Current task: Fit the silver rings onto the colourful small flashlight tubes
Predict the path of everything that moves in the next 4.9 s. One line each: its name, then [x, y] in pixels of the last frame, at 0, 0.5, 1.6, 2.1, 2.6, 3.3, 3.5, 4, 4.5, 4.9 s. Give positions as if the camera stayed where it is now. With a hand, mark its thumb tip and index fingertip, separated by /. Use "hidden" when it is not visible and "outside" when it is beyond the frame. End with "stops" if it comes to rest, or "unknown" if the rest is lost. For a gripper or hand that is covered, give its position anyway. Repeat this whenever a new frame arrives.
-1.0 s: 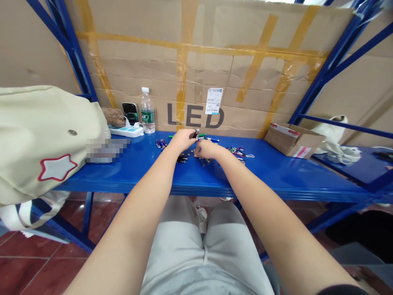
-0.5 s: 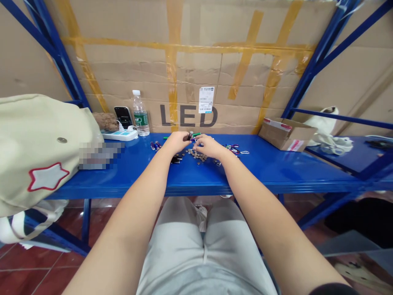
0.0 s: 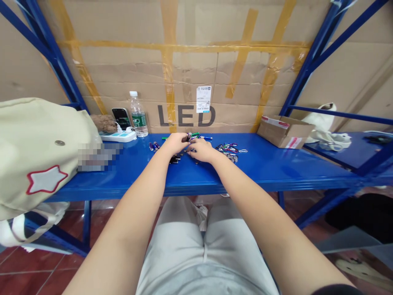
black flashlight tube: [185, 138] [191, 139] [184, 121] [180, 122] [184, 129] [184, 130] [185, 130] [186, 131] stops
left hand: [188, 143]/[184, 144] [190, 142]/[186, 145] [190, 124]/[191, 126] [187, 126]/[187, 128] [187, 133]/[187, 133] [188, 134]/[187, 134] [188, 134]/[187, 135] [190, 135]/[189, 134] [190, 136]/[190, 136] [191, 137]/[190, 137]
right hand: [190, 152]/[186, 152] [185, 140]/[194, 126] unknown

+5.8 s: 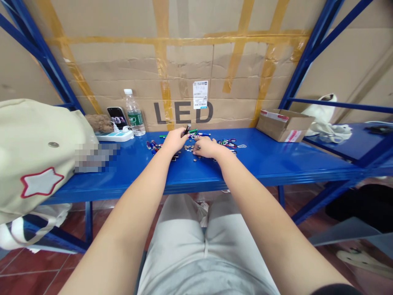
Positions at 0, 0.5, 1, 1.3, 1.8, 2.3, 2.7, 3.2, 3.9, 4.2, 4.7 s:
black flashlight tube: [186, 130] [186, 132] [192, 135] [201, 129] [199, 137] [200, 141] [199, 143] [198, 142] [199, 139] stops
left hand: [189, 135]/[188, 136] [189, 137]/[188, 137] [193, 140]/[193, 141] [191, 148]/[190, 146] [188, 151]/[187, 149] [190, 147]/[189, 149] [193, 154]/[189, 153] [198, 138]/[194, 141] [193, 136]/[192, 138] [195, 151]/[196, 149] [195, 139]/[195, 134]
right hand: [194, 151]/[194, 154] [196, 145]/[195, 149] [192, 135]/[192, 136] [197, 131]/[197, 133] [197, 138]/[195, 140] [200, 143]/[197, 144] [200, 145]/[197, 145] [197, 145]/[195, 145] [197, 142]/[196, 144] stops

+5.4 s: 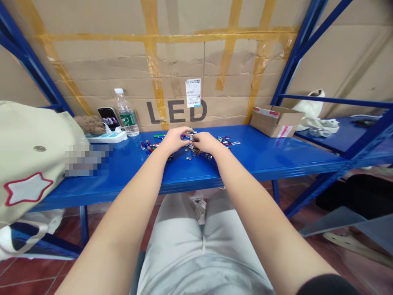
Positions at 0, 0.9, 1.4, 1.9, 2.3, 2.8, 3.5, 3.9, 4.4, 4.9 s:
black flashlight tube: [194, 138] [196, 139] [195, 139] [200, 133] [201, 131] [194, 136] [194, 132] [192, 131] [194, 130] [195, 130]
left hand: [190, 142]/[193, 133] [191, 150]/[189, 150] [192, 141]/[193, 138] [201, 146]/[199, 145] [205, 155]/[207, 156] [191, 134]/[190, 132] [190, 128]/[187, 130] [190, 127]/[187, 128] [194, 129]/[191, 128] [193, 127]/[191, 127]
right hand: [193, 142]/[192, 144] [196, 142]/[194, 145] [192, 141]/[190, 142] [199, 136]/[197, 136] [200, 134]/[199, 135] [192, 138]/[189, 140] [190, 136]/[191, 134] [191, 132]/[190, 132] [193, 129]/[198, 136] [192, 128]/[197, 136]

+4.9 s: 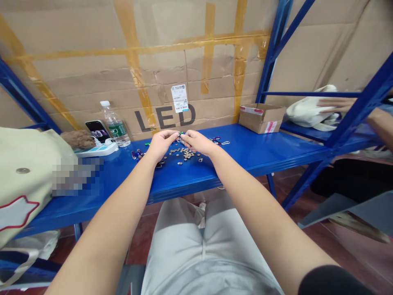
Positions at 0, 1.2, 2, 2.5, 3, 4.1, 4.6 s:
black flashlight tube: [182, 135] [181, 134] [231, 119] [236, 120] hidden [194, 131] [188, 136]
left hand: [180, 133]/[179, 132] [181, 132]/[180, 133] [206, 149]/[208, 150] [202, 145]/[201, 143] [197, 130]/[197, 130] [188, 140]/[184, 142] [184, 137]/[180, 138]
right hand: [179, 134]/[185, 141] [179, 132]/[187, 142] [236, 118]/[226, 117] [243, 119]/[231, 117] unknown

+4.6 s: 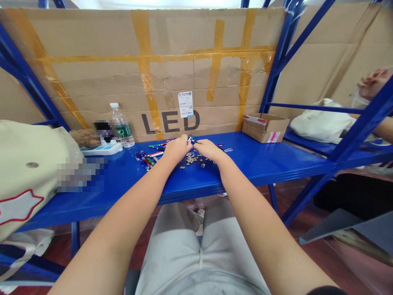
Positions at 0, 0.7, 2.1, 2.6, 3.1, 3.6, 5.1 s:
black flashlight tube: [192, 141] [182, 137] hidden hidden hidden hidden hidden
left hand: [188, 141]/[184, 142] [181, 134]/[179, 139] [175, 144]/[172, 144] [190, 163]/[189, 161] [190, 148]/[189, 147] [188, 145]/[189, 144] [185, 158]/[183, 155]
right hand: [193, 144]/[196, 150] [197, 135]/[200, 133] [191, 140]/[194, 134] [195, 149]/[194, 149] [193, 150]/[193, 152] [188, 151]/[188, 154] [189, 147]/[189, 150]

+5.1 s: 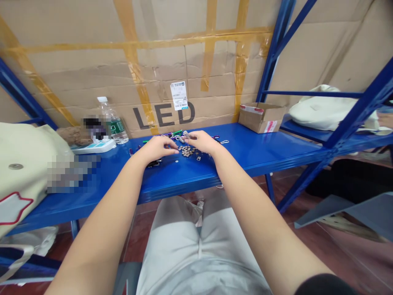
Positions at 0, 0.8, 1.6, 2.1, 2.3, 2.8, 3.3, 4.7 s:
silver flashlight tube: [186, 135] [185, 141] [185, 143] [185, 144] [184, 142] [187, 138] [186, 140] [194, 138]
left hand: [180, 152]/[178, 149] [179, 160]/[179, 160] [179, 149]/[179, 150] [181, 142]/[181, 143] [180, 141]/[182, 141] [176, 148]/[178, 147] [181, 151]/[182, 150] [198, 157]/[200, 152]
right hand: [183, 140]/[184, 143] [185, 144]/[187, 148] [186, 147]/[190, 150] [184, 147]/[188, 151] [183, 146]/[186, 150] [187, 143]/[192, 147] [187, 144]/[191, 148] [193, 142]/[194, 144]

